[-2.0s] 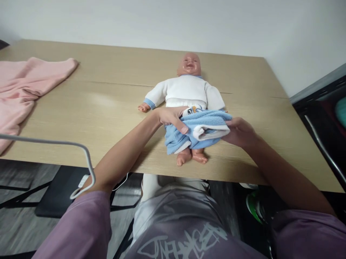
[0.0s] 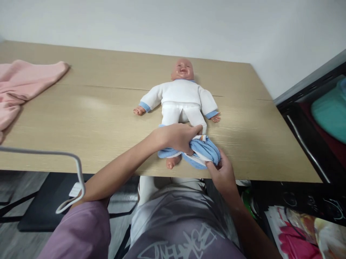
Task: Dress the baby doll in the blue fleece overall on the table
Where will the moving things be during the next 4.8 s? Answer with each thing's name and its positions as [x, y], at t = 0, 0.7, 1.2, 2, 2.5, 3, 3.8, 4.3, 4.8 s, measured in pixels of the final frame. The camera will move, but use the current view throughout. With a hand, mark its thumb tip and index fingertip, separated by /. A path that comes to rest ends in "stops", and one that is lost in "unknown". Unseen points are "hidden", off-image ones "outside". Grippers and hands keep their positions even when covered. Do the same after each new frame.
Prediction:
blue fleece overall: [200, 151] [196, 145] [196, 139] [194, 139] [190, 135] [187, 124] [183, 118] [182, 119] [184, 121]
left hand: [189, 153]/[197, 139] [191, 148]/[202, 131] [196, 147]/[197, 135] [197, 144]/[199, 131] [172, 131]/[171, 123] [174, 112]/[174, 109] [164, 101]/[160, 106] [171, 92]/[165, 96] [168, 102]/[167, 105]
right hand: [205, 159]/[206, 150] [205, 151]/[205, 143] [205, 149]/[214, 137] [207, 149]/[203, 137] [209, 120]/[210, 124] [199, 112]/[202, 113] [201, 100]/[198, 101] [193, 102]/[197, 103] [203, 103]/[202, 105]

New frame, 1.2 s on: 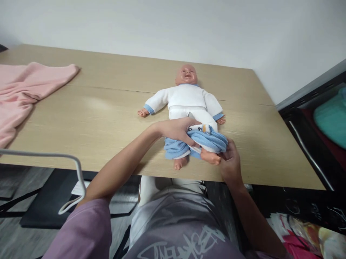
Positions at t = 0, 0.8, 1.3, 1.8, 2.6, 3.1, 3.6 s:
blue fleece overall: [199, 141] [197, 141] [193, 137] [190, 127] [186, 121] [185, 121] [187, 124]
left hand: [198, 149]/[200, 138] [200, 146]/[201, 133] [175, 133]/[175, 125] [178, 115]/[178, 111] [168, 104]/[164, 108] [176, 95]/[170, 99] [172, 105]/[170, 108]
right hand: [208, 151]/[216, 140] [209, 151]/[205, 139] [212, 124]/[213, 127] [202, 115]/[205, 116] [204, 104]/[201, 105] [196, 105]/[200, 107] [206, 106]/[205, 109]

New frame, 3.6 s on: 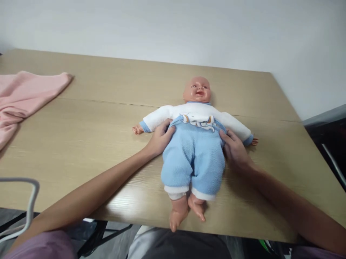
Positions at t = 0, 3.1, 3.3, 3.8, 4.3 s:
left hand: [176, 126]/[174, 128] [176, 134]/[178, 131] [178, 132]/[180, 128] [176, 123]/[174, 122] [173, 124]/[174, 126]
right hand: [219, 129]/[216, 129] [220, 142]/[228, 151] unknown

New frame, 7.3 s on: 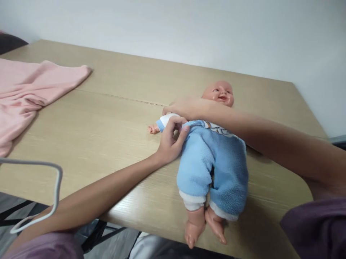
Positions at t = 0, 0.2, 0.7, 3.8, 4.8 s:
left hand: [188, 125]/[187, 126] [186, 124]/[187, 125] [180, 133]/[183, 128] unknown
right hand: [173, 120]/[170, 111] [173, 115]/[169, 108] [192, 115]/[186, 109] [245, 135]/[251, 120] [244, 135]/[257, 116]

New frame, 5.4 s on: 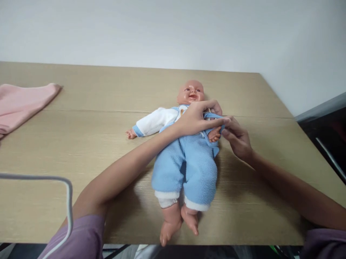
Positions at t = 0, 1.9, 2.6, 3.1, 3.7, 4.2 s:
left hand: [230, 121]/[217, 119] [200, 105]/[204, 100] [195, 110]/[203, 103] [198, 111]/[205, 106] [220, 124]/[209, 128] [210, 124]/[216, 119]

